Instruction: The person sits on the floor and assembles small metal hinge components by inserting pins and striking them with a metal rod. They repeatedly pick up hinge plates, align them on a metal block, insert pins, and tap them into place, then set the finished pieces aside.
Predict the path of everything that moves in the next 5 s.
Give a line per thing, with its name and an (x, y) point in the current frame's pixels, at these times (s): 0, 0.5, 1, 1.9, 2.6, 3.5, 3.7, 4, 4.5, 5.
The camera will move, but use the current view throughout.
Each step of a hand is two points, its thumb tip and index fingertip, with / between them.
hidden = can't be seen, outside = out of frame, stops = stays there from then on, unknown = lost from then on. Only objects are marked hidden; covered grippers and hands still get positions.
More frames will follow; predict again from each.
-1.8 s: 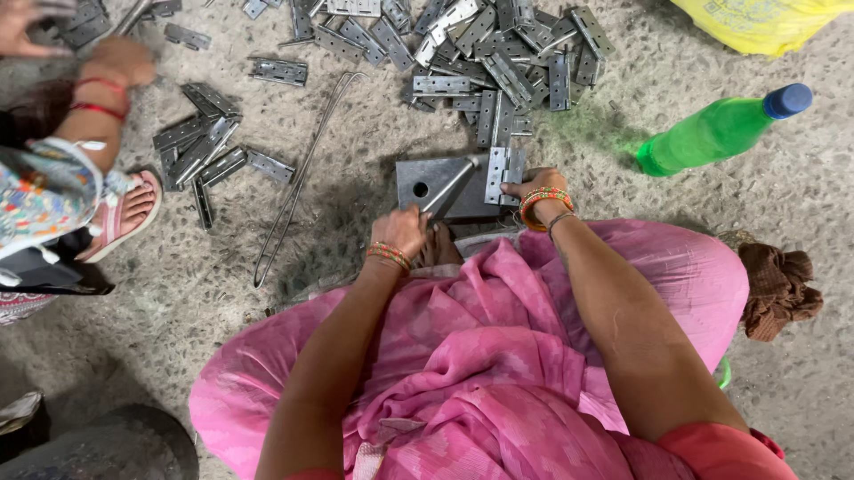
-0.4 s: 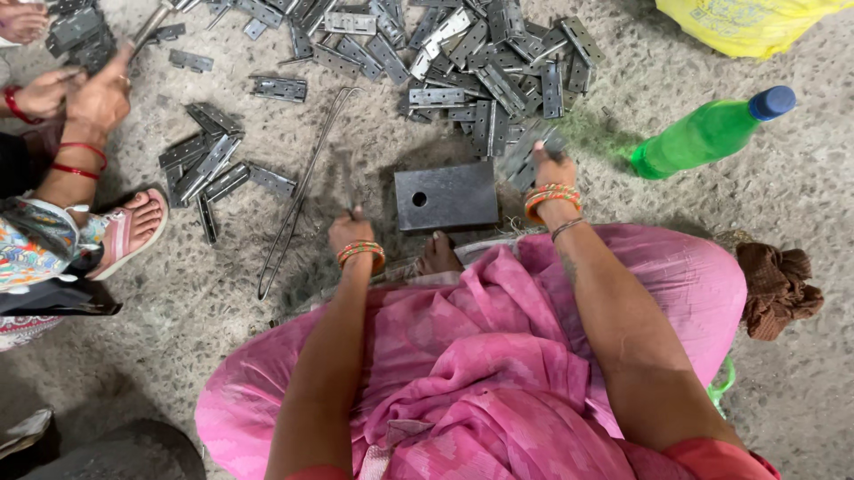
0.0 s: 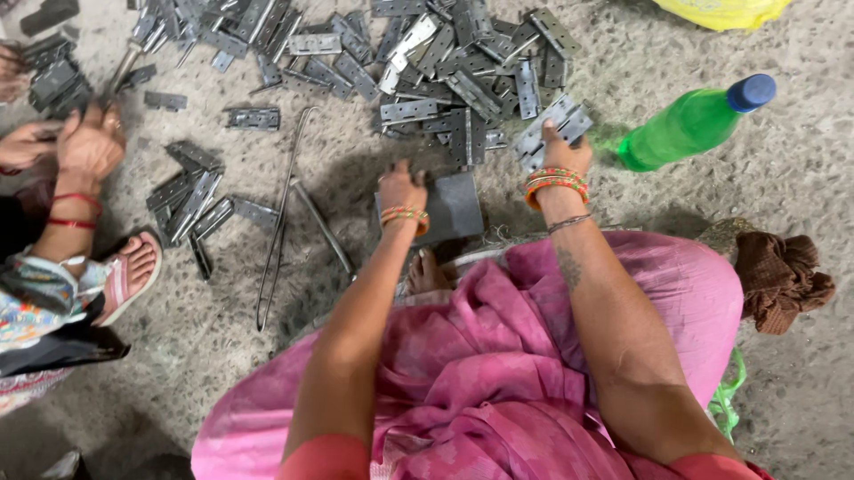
stack of steel hinges: (551, 131) (544, 138) (517, 149) (531, 137) (519, 136) (486, 163) (477, 166) (473, 171) (462, 179) (464, 181)
steel hinge: hidden hidden hidden hidden (398, 111) (454, 143) hidden hidden hidden hidden
left hand: (426, 160)/(406, 153) (474, 145)/(438, 129) (453, 125)/(444, 127) (401, 115)/(408, 104) (382, 139)/(377, 115) (438, 172)/(432, 156) (467, 180)/(468, 164) (452, 184)/(443, 172) (439, 195)/(435, 195) (445, 194)/(442, 192)
right hand: (550, 108)/(559, 106) (541, 126)/(555, 121) (514, 116)/(518, 123) (527, 117)/(531, 116) (525, 123)/(527, 120) (496, 129)/(479, 142) (480, 136)/(471, 150) (463, 153)/(466, 157) (445, 176)/(444, 175) (448, 176)/(445, 173)

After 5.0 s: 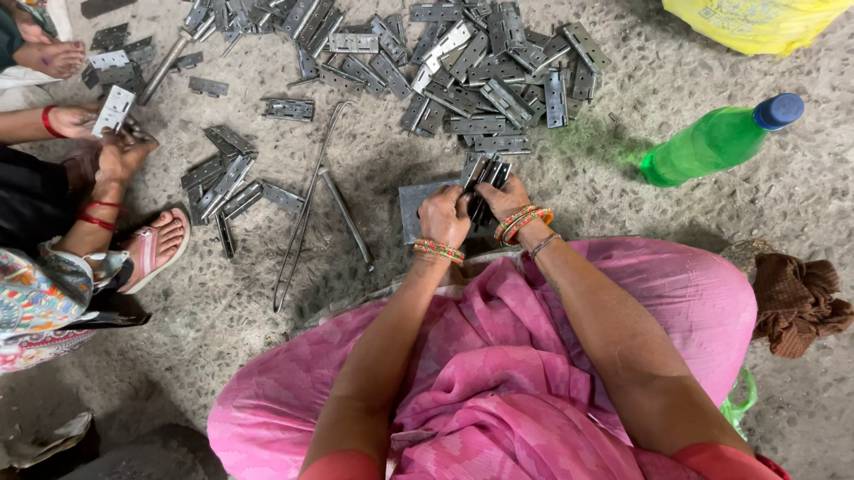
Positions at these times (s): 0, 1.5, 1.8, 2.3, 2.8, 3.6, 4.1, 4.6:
metal rod hammer: (346, 219) (339, 207) (332, 211) (268, 237) (422, 206) (344, 220) stops
stack of steel hinges: (486, 183) (603, 150) (605, 169) (594, 160) (588, 167) (581, 166) (564, 163) (553, 165)
folded steel hinge: hidden (468, 197) (468, 197) (468, 197) (468, 197) (466, 206) (409, 201) (394, 202)
left hand: (467, 194)/(464, 192) (360, 221)/(332, 219) (341, 227)/(341, 236) (348, 194)/(349, 184) (415, 217)/(405, 227) (449, 182)/(461, 176) (407, 197)/(404, 191) (401, 214)/(388, 211)
right hand: (471, 177)/(468, 174) (596, 139)/(611, 128) (600, 150)/(618, 145) (587, 145)/(603, 136) (581, 145)/(598, 140) (574, 148)/(589, 143) (554, 149)/(564, 139) (542, 155)/(548, 148)

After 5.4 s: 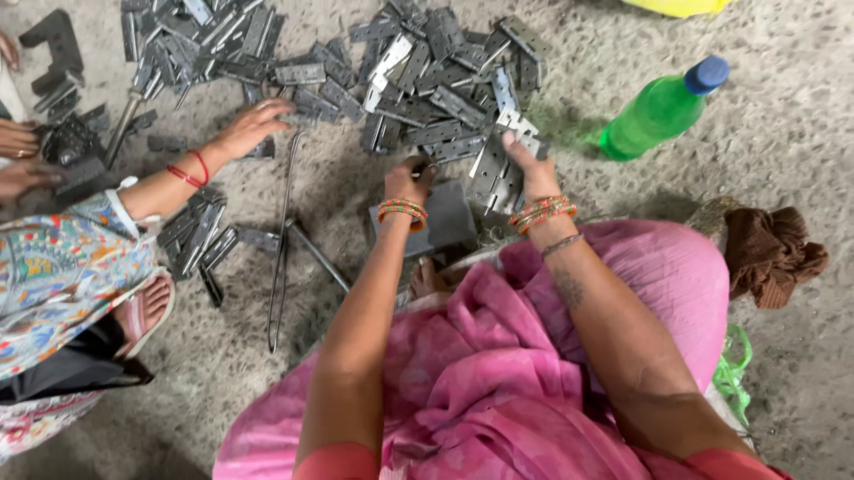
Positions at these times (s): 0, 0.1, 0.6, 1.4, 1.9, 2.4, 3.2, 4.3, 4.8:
stack of steel hinges: (506, 163) (511, 156) (569, 137) (525, 147) (499, 166) (475, 176) (464, 193) (530, 154) (508, 155)
steel hinge: hidden hidden hidden (367, 176) (419, 167) (449, 171) (440, 192) hidden hidden
left hand: (438, 155)/(430, 147) (444, 155)/(436, 146) (458, 140)/(458, 130) (383, 179)/(363, 172) (426, 190)/(409, 185) (467, 195)/(443, 192) (422, 192)/(433, 198) (430, 133)/(432, 115) (415, 133)/(413, 142)
right hand: (509, 135)/(505, 130) (508, 135)/(511, 126) (586, 111)/(583, 114) (522, 125)/(529, 131) (493, 141)/(501, 144) (459, 171)/(470, 178) (453, 181)/(464, 178) (532, 133)/(536, 138) (509, 134)/(515, 144)

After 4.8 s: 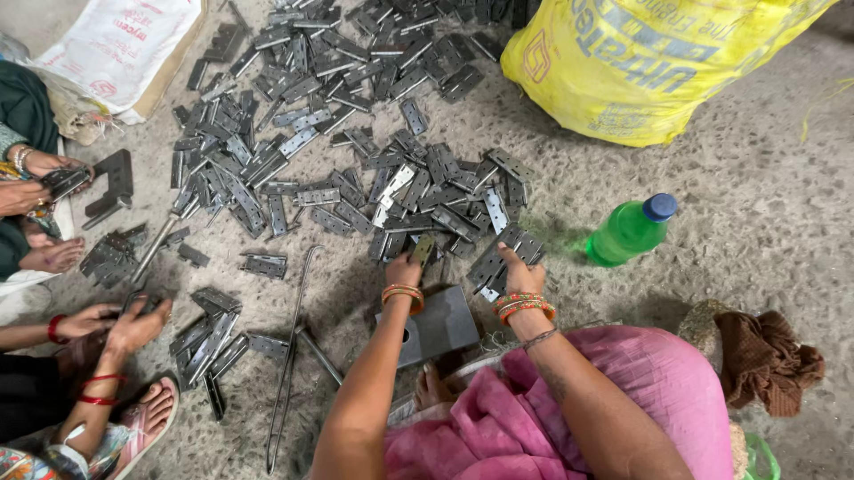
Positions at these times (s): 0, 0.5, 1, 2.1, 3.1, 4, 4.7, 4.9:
stack of steel hinges: (504, 261) (495, 262) (495, 256) (470, 281) (470, 282) (462, 302) (454, 295) (449, 297)
steel hinge: (422, 251) (372, 281) (418, 265) (447, 281) hidden hidden hidden hidden
left hand: (418, 243)/(417, 250) (391, 287)/(371, 283) (425, 292)/(412, 286) (446, 292)/(446, 281) (464, 320)/(451, 299) (454, 319)/(437, 289) (341, 364)/(334, 364) (348, 350)/(350, 356)
right hand: (503, 243)/(510, 251) (492, 242)/(496, 248) (491, 240)/(495, 246) (466, 276)/(468, 267) (452, 282)/(456, 286) (448, 317)/(445, 289) (430, 308)/(435, 278) (426, 310)/(430, 279)

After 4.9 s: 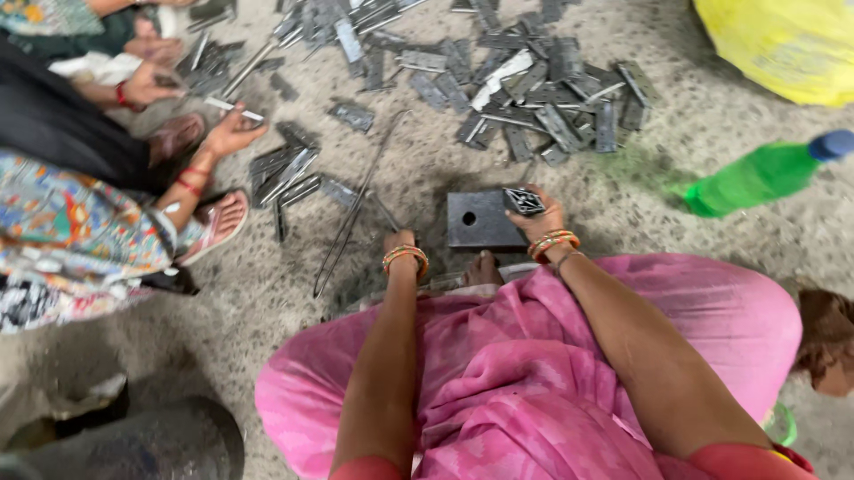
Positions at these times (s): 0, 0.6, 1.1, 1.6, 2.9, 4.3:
metal rod hammer: (387, 213) (509, 195) (507, 192) (488, 179) (410, 227) (410, 227)
stack of steel hinges: (524, 200) (518, 207) (519, 207) (519, 205) (539, 178) hidden
left hand: (406, 223)/(405, 229) (489, 233)/(483, 217) (486, 237)/(485, 221) (473, 228)/(468, 216) (526, 205)/(500, 180) (6, 401)/(21, 392)
right hand: (498, 205)/(511, 178) (498, 212)/(509, 188) (499, 211)/(510, 187) (501, 208)/(513, 183) (535, 163)/(537, 164) (584, 161)/(591, 142)

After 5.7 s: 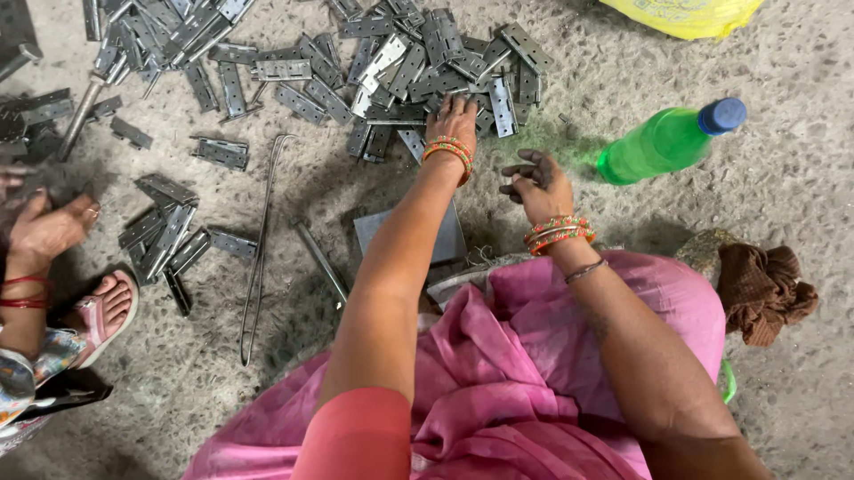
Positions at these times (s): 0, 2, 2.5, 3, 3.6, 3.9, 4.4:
left hand: (469, 113)/(476, 89) (183, 373)/(188, 368) unknown

